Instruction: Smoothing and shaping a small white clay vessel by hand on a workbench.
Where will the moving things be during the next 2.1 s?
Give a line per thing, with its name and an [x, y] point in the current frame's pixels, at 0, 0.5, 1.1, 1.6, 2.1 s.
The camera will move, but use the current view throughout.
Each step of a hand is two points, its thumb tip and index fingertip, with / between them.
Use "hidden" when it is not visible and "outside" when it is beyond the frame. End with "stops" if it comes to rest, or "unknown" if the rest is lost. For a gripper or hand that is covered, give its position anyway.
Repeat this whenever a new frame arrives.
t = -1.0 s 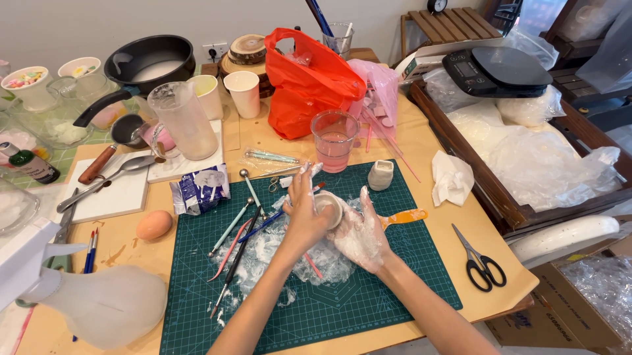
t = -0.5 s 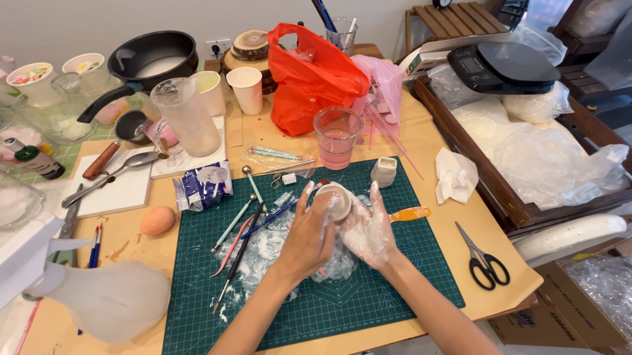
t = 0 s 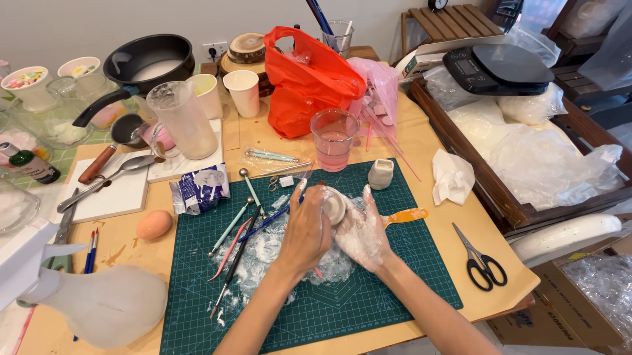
left hand: [324, 215]/[328, 193] [321, 217]/[322, 192] [321, 219]/[322, 198] [329, 225]/[327, 202] [336, 231]/[336, 206]
right hand: [369, 187]/[324, 189] [372, 188]/[327, 187] [375, 188]/[330, 186] [382, 189]/[337, 183] [384, 188]/[337, 185]

